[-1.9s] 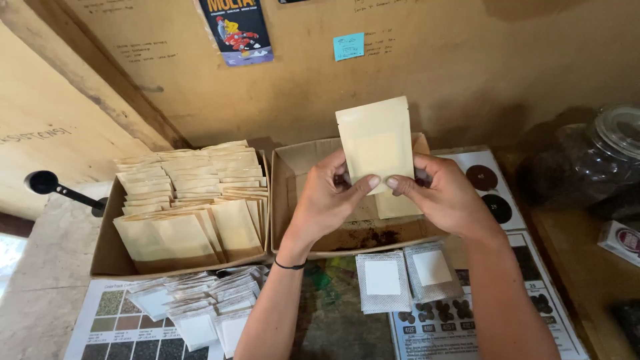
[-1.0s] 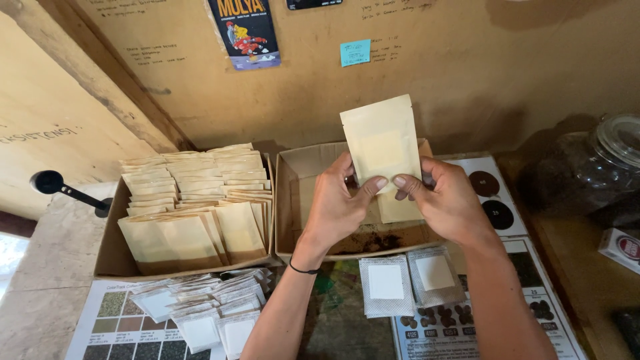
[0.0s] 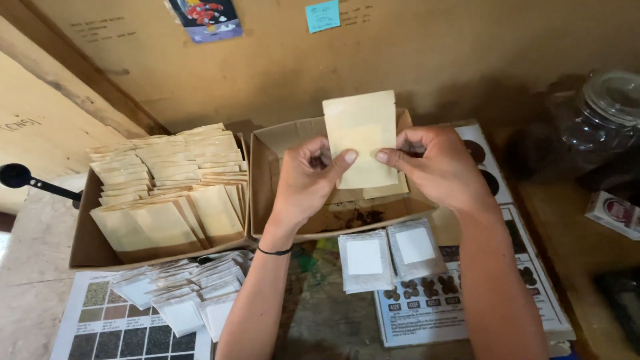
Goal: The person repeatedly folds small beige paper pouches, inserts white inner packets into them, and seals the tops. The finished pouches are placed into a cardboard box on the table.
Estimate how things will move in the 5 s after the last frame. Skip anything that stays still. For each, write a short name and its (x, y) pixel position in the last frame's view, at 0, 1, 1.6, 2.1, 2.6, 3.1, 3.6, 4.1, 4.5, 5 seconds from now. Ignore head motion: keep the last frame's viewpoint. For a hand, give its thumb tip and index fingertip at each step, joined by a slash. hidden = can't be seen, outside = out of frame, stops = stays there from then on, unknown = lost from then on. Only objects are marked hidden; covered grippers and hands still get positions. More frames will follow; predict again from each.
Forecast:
beige paper pouch: (362, 139) (381, 166) stops
left hand: (353, 152)/(342, 166) (377, 171)/(357, 156) (380, 168)/(367, 159) (386, 196)/(384, 158) (386, 197)/(389, 160) (395, 155)/(365, 149) (360, 131)/(360, 137) (389, 132)/(383, 141) (399, 125)/(375, 138) (360, 226)/(378, 211)
right hand: (376, 152)/(393, 165) (422, 160)/(423, 159) (421, 161)/(423, 162) (422, 160)/(424, 161) (422, 162)/(424, 161) (422, 160)/(426, 165) (423, 159)/(429, 167) (421, 161)/(427, 167) (420, 158)/(422, 158) (452, 253)/(447, 242)

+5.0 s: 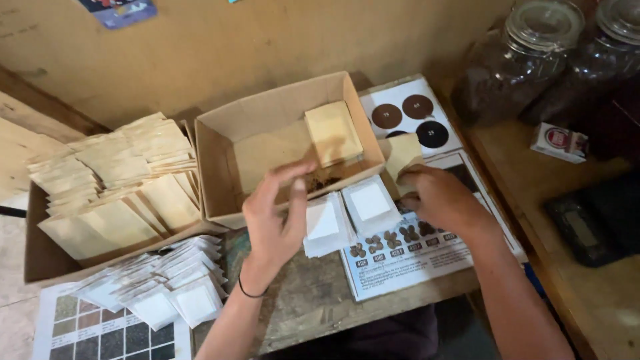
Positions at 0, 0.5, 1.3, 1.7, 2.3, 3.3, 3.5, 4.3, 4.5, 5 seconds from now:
beige paper pouch: (404, 159) (409, 160) (432, 144) (288, 127) (254, 113) (232, 79) (227, 79) (240, 101) (230, 99) (245, 94)
left hand: (295, 183)/(310, 164) (301, 227)/(297, 217) (289, 213)/(291, 198) (272, 123)/(272, 134) (238, 125)/(241, 150) (271, 123)/(273, 113) (271, 124)/(271, 117) (265, 126)/(270, 132) (265, 127)/(270, 131) (236, 116)/(238, 121)
right hand: (404, 201)/(400, 192) (405, 201)/(401, 192) (442, 162)/(453, 167) (331, 115)/(339, 114) (301, 93)/(317, 103) (284, 128)/(271, 112) (282, 129)/(274, 121) (291, 114)/(289, 114) (280, 109)/(271, 119) (307, 102)/(304, 110)

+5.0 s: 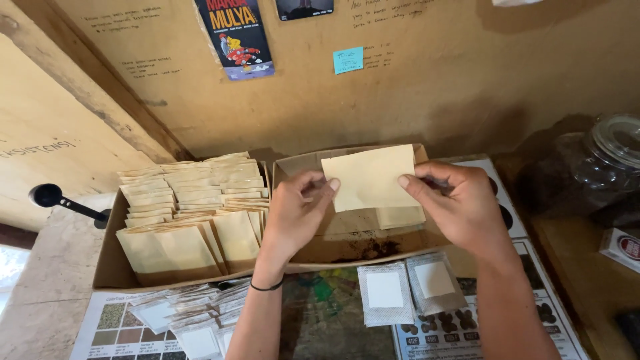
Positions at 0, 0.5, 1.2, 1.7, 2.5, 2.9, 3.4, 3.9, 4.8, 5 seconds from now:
beige paper pouch: (370, 178) (369, 179) (367, 167) (331, 187) (350, 196) (347, 198) (351, 199) (351, 204) stops
left hand: (337, 183)/(332, 184) (324, 179)/(331, 190) (310, 168)/(316, 162) (321, 168)/(314, 154) (343, 172)/(344, 174) (336, 179)/(355, 182) (340, 179)/(365, 184) (344, 184)/(370, 186) stops
right hand: (409, 185)/(404, 191) (410, 179)/(409, 191) (405, 179)/(408, 176) (350, 241)/(333, 217) (366, 240)/(351, 230) (360, 247)/(341, 214) (366, 245)/(346, 224) (361, 253)/(345, 218) (422, 293)/(457, 271) (425, 290)/(457, 274)

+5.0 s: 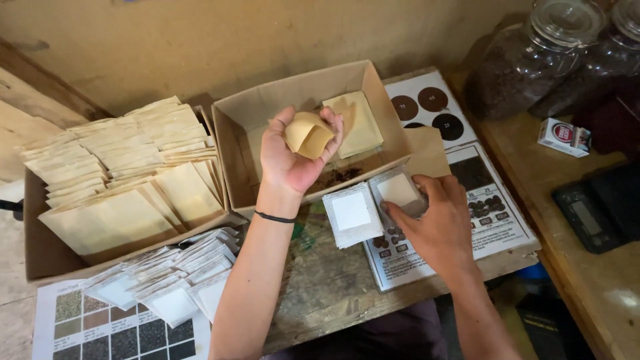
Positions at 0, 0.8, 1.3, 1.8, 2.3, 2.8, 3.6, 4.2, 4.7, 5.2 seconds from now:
beige paper pouch: (308, 135) (306, 135) (303, 133) (303, 133) (296, 129) (275, 114) (253, 107) (255, 105) (248, 99) (246, 102)
white filter packet: (351, 212) (351, 212) (350, 209) (362, 205) (379, 199) (324, 153) (300, 145) stops
left hand: (295, 111)/(316, 114) (292, 111)/(312, 111) (289, 110)/(313, 110) (287, 109)/(313, 111) (280, 103)/(302, 110) (252, 90)/(263, 84) (231, 82)/(223, 72) (236, 82)/(222, 64) (227, 77)/(230, 53) (227, 81)/(209, 55)
right hand: (389, 204)/(416, 183) (332, 239)/(343, 203) (329, 231)/(352, 202) (344, 220)/(367, 192) (361, 209)/(381, 187) (320, 138)/(323, 142) (289, 115)/(290, 134) (290, 111)/(293, 136) (301, 119)/(299, 135) (299, 128)/(295, 137)

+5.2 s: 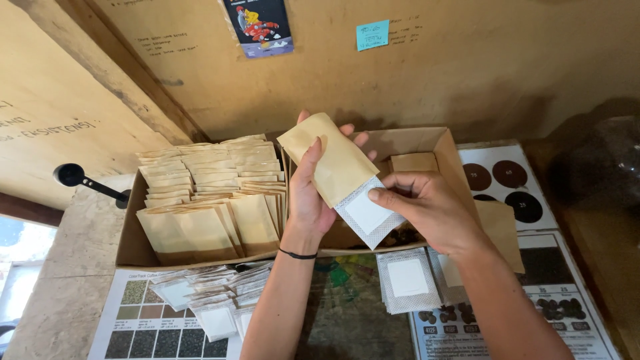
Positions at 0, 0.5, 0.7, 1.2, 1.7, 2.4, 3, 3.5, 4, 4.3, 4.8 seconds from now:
beige paper pouch: (329, 158) (331, 158) (329, 157) (326, 157) (324, 154) (327, 150) (339, 153) (369, 151) (374, 159) stops
white filter packet: (369, 210) (373, 207) (371, 205) (368, 201) (369, 195) (375, 188) (383, 190) (425, 168) (433, 149) (430, 151) (427, 145)
left hand: (319, 141)/(306, 112) (320, 141)/(315, 111) (315, 139)/(328, 113) (314, 139)/(327, 113) (317, 143)/(293, 110) (326, 143)/(343, 119) (335, 148)/(345, 110) (346, 155)/(343, 130) (338, 147)/(348, 165) (338, 146)/(356, 143) (337, 143)/(350, 136)
right hand: (374, 193)/(368, 199) (375, 190)/(370, 199) (371, 189)/(369, 196) (378, 188)/(371, 180) (369, 198)/(369, 186) (377, 193)/(375, 189) (380, 192)/(381, 188) (404, 168)/(405, 158) (435, 156)/(438, 152) (427, 163)/(428, 156) (417, 166)/(421, 151)

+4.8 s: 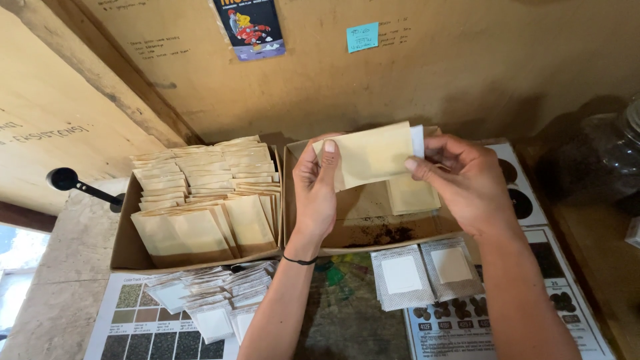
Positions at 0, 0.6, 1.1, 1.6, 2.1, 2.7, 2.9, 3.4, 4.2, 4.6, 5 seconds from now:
beige paper pouch: (365, 156) (333, 169) (335, 168) (339, 169) (343, 160) (375, 146) (376, 149) (375, 149) (378, 168) (393, 157) (403, 172)
white filter packet: (417, 143) (345, 189) (341, 197) hidden hidden hidden hidden hidden hidden hidden hidden
left hand: (329, 142)/(342, 135) (319, 140)/(328, 135) (320, 144)/(326, 137) (325, 145)/(332, 141) (339, 148)/(367, 127) (379, 175)/(381, 156) (377, 178)/(377, 172) (378, 177)/(377, 176) (372, 167)/(376, 173) (397, 171)/(391, 172) (396, 180)/(386, 181)
right hand: (408, 164)/(411, 149) (367, 194)/(355, 186) (355, 203)/(356, 191) (341, 212)/(362, 196) (396, 169)/(401, 170) (397, 173)/(401, 187) (391, 173)/(396, 187) (392, 176)/(397, 190) (392, 187)/(391, 186) (411, 182)/(426, 197) (476, 167)/(477, 167)

